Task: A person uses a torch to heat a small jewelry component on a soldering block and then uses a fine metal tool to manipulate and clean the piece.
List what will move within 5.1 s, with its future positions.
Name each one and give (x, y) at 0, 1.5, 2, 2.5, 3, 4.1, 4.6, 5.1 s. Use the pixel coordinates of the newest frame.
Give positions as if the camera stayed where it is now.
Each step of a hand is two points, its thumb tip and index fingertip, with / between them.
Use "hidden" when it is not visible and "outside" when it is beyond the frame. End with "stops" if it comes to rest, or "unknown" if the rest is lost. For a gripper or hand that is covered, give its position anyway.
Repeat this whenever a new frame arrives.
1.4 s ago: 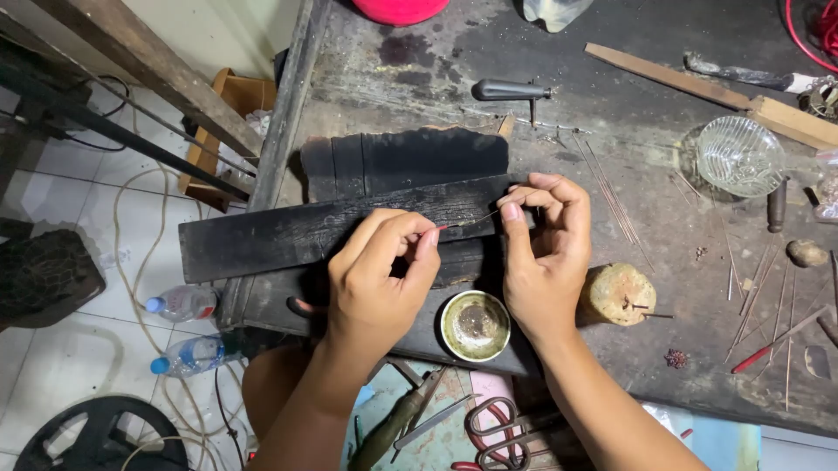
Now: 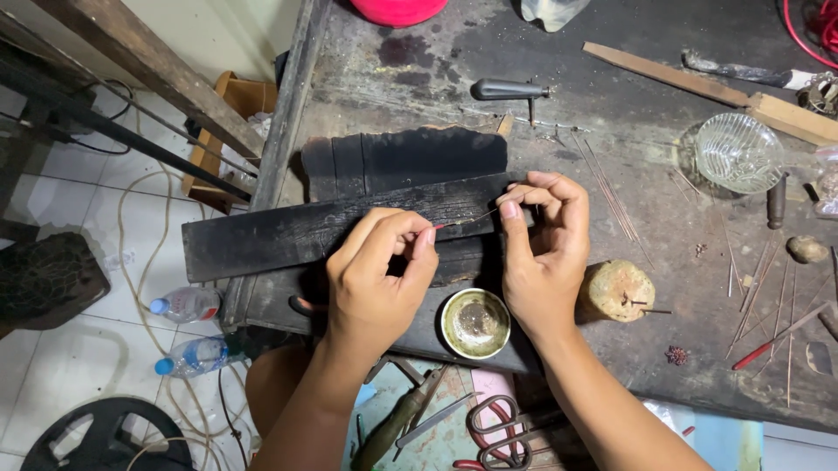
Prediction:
small red-handled applicator: (440, 226) (463, 317) (463, 319) (447, 277) (429, 228) stops
left hand: (424, 227)/(428, 233) (446, 305)/(443, 322) (446, 307)/(444, 322) (428, 271)/(433, 290) (408, 230)/(414, 237) stops

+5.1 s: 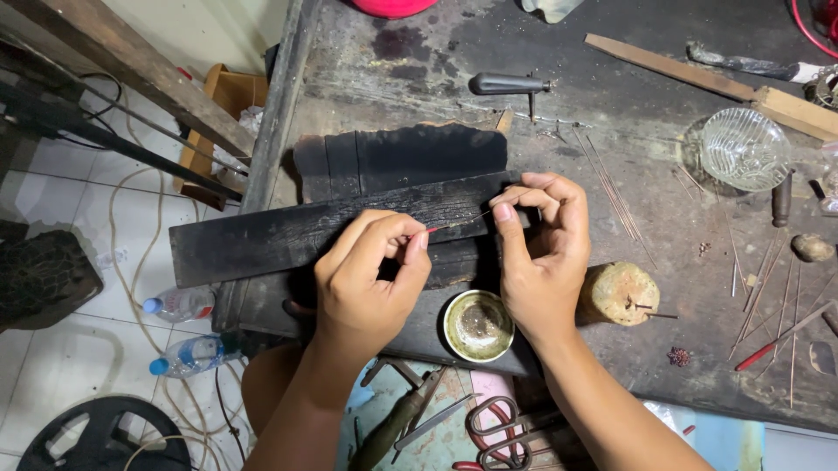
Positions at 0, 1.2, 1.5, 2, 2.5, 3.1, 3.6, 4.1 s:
small red-handled applicator: (433, 230) (432, 227) (430, 227) (429, 229) (433, 228) (433, 229) (435, 240) (458, 323)
left hand: (415, 229)/(421, 236) (414, 226)/(418, 232) (413, 226)/(416, 233) (412, 227)/(416, 234) (417, 226)/(420, 233) (416, 227)/(420, 234) (416, 239)/(423, 247) (439, 321)/(443, 333)

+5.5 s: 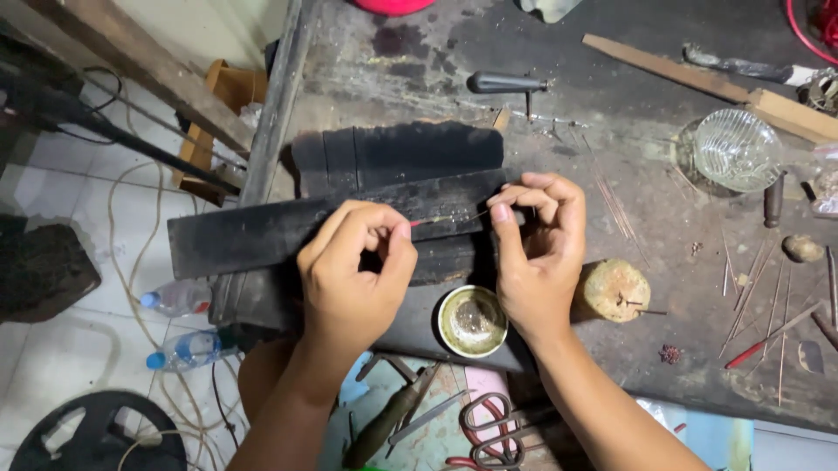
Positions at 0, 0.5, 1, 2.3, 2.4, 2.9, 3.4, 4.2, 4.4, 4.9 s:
right hand: (499, 202)/(529, 182) (497, 203)/(520, 203) stops

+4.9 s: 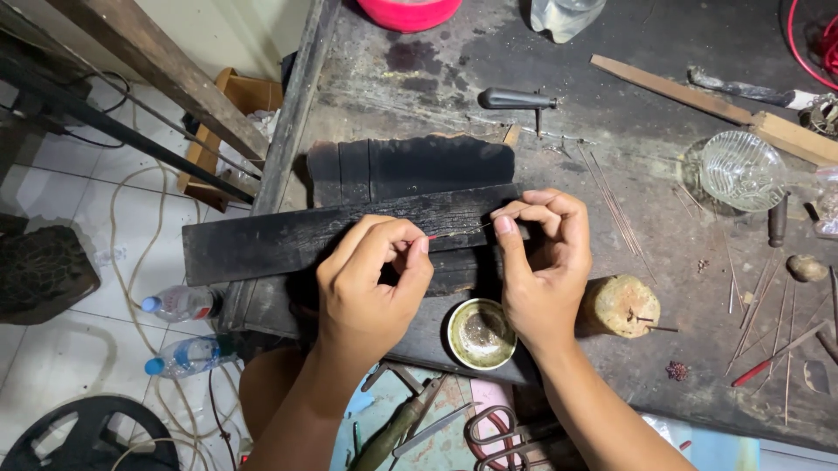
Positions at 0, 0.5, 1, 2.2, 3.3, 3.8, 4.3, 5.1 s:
small red-handled applicator: (433, 237) (434, 237) (432, 236) (443, 238) (469, 330) (469, 333) (437, 242) (440, 240)
left hand: (416, 235)/(421, 244) (415, 237)/(420, 246) (414, 236)/(419, 245) (425, 236)/(431, 243) (449, 324)/(450, 337) (451, 327)/(451, 340) (416, 241)/(420, 252) (421, 241)/(426, 248)
right hand: (508, 215)/(531, 213) (507, 215)/(531, 214) (511, 216)/(535, 212) (514, 215)/(538, 213) (531, 219)/(559, 201) (529, 220)/(557, 200) (526, 222)/(554, 202) (515, 219)/(540, 214)

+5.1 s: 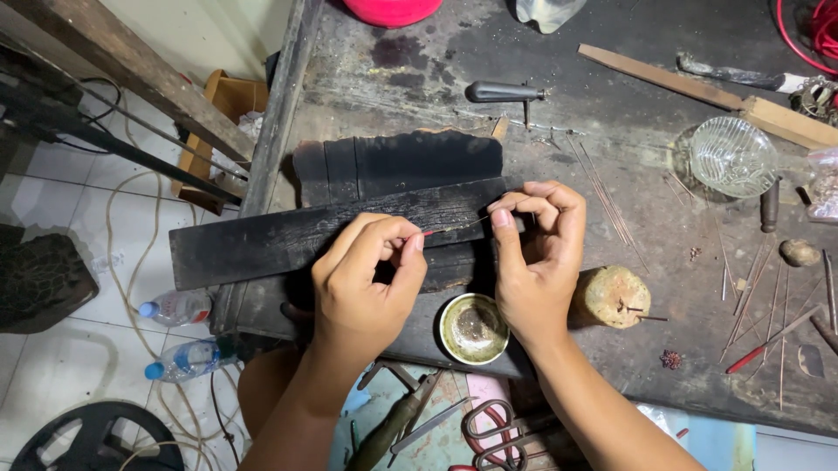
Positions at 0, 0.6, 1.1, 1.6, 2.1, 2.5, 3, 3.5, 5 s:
thin metal wire pick: (482, 218) (478, 221) (478, 219) (481, 219) (488, 245) hidden hidden hidden hidden
small round flux dish: (474, 328) (474, 328) (474, 328) (474, 328) (474, 328) (474, 328) (477, 337) (626, 153) (688, 187)
left hand: (410, 233)/(416, 240) (411, 234)/(415, 240) (410, 233)/(414, 239) (410, 234)/(413, 240) (428, 311)/(432, 318) (441, 342)/(445, 337) (494, 369)/(461, 301) (631, 192)/(625, 120) outside/(341, 437)
right hand: (505, 209)/(530, 203) (502, 210)/(527, 203) (503, 211)/(527, 206) (504, 210)/(529, 204) (520, 238)/(552, 216) (602, 430)/(635, 378) (657, 448)/(690, 413) (675, 436)/(701, 406) (610, 466)/outside

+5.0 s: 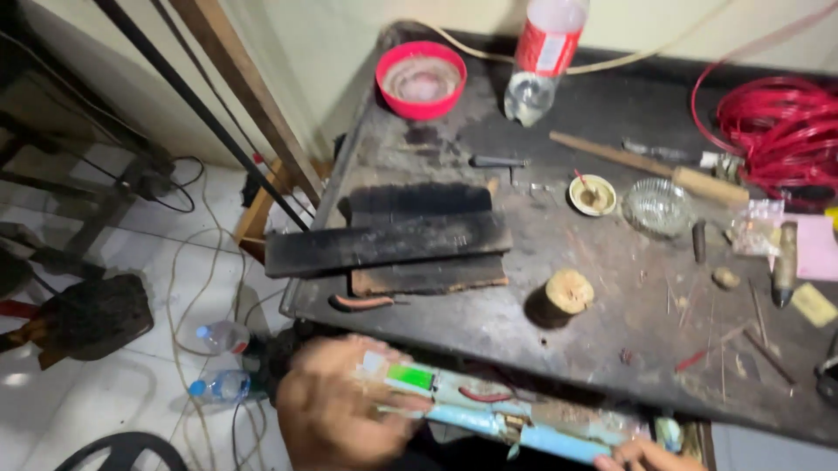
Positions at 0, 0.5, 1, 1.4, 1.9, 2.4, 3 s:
green lighter: (412, 378) (412, 378) (412, 378) (412, 378) (425, 372) (425, 357) (488, 307)
metal gas torch: hidden hidden (318, 404) (435, 411) (540, 375) (540, 387) (513, 388)
left hand: (387, 394)/(371, 357) (274, 220)/(279, 217) (350, 454)/(366, 449) outside (445, 377)/(428, 382) (448, 358)/(433, 341) (488, 293)/(509, 323)
right hand: (586, 451)/outside (560, 425)/(571, 423) outside/(439, 411) outside (532, 455)/(508, 432) (512, 467)/(551, 392) outside/(527, 390)

